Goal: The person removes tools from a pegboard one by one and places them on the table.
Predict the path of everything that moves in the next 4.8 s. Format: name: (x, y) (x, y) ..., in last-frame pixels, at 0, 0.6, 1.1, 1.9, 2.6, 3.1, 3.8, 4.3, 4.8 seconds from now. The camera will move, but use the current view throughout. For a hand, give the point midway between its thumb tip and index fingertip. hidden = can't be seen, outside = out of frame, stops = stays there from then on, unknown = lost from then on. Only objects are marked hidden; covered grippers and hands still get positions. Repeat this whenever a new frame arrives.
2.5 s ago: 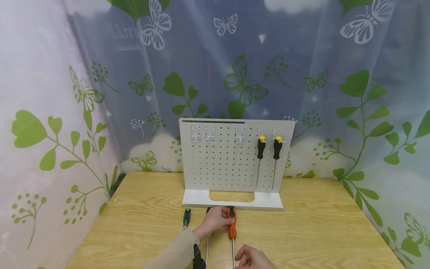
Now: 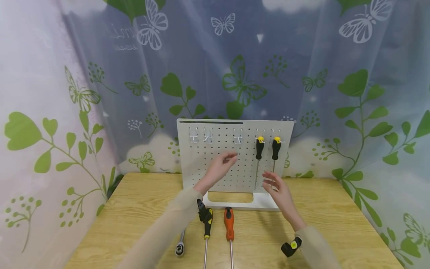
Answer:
black and yellow screwdriver: (259, 158) (259, 158) (258, 159) (261, 163) (264, 166) (264, 170) (262, 188) (258, 202) (257, 216)
left hand: (236, 155) (249, 147) (253, 145) (256, 147) (258, 148) (258, 152) (258, 168) (254, 181) (253, 193)
right hand: (261, 175) (257, 171) (254, 174) (256, 179) (260, 184) (260, 189) (258, 207) (257, 217) (256, 231)

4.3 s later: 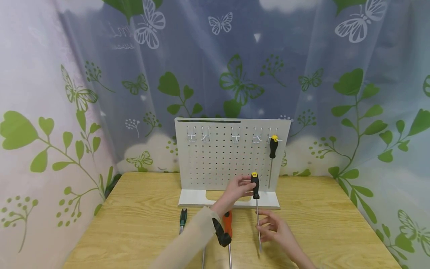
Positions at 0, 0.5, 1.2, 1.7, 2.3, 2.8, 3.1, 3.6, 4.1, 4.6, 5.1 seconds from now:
black and yellow screwdriver: (256, 200) (254, 214) (253, 226) (253, 232) stops
left hand: (252, 179) (250, 192) (248, 204) (250, 213) (249, 213) (249, 213) (249, 213) (249, 214) (248, 202) (246, 185) (249, 166)
right hand: (255, 215) (254, 228) (253, 242) (254, 248) (254, 248) (255, 249) (255, 246) (255, 244) (261, 230) (272, 207) (278, 184)

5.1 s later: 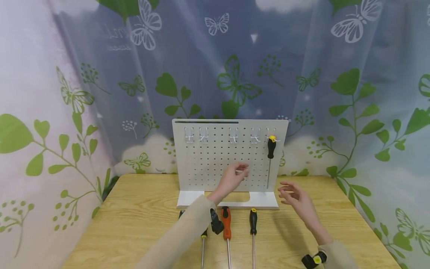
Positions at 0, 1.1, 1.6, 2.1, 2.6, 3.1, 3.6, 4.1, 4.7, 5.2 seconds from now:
black and yellow screwdriver: (270, 158) (270, 158) (269, 159) (273, 161) (275, 163) (279, 164) (282, 166) (284, 173) (283, 182) (279, 188)
left hand: (247, 166) (263, 147) (264, 147) (267, 147) (270, 149) (272, 150) (276, 152) (278, 158) (277, 167) (275, 172)
right hand: (277, 184) (267, 169) (266, 172) (266, 175) (270, 178) (273, 179) (276, 182) (278, 188) (277, 197) (275, 203)

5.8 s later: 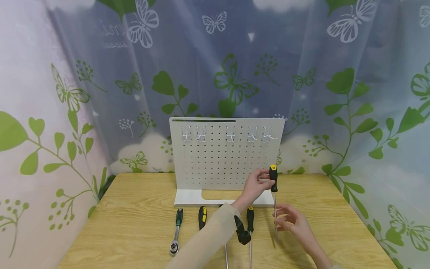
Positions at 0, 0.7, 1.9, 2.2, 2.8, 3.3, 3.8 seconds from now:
black and yellow screwdriver: (274, 194) (274, 203) (274, 219) (274, 222) (276, 228) stops
left hand: (270, 175) (268, 183) (268, 200) (268, 204) (269, 209) (272, 212) (272, 212)
right hand: (271, 208) (272, 219) (275, 235) (276, 238) (280, 244) (281, 246) (283, 246)

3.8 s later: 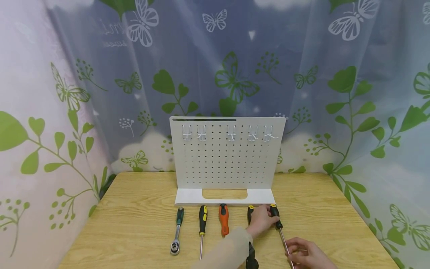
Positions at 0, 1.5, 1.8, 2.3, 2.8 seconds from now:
left hand: (273, 211) (270, 207) (271, 201) (253, 192) (234, 185)
right hand: (284, 245) (284, 239) (283, 235) (275, 218) (269, 208)

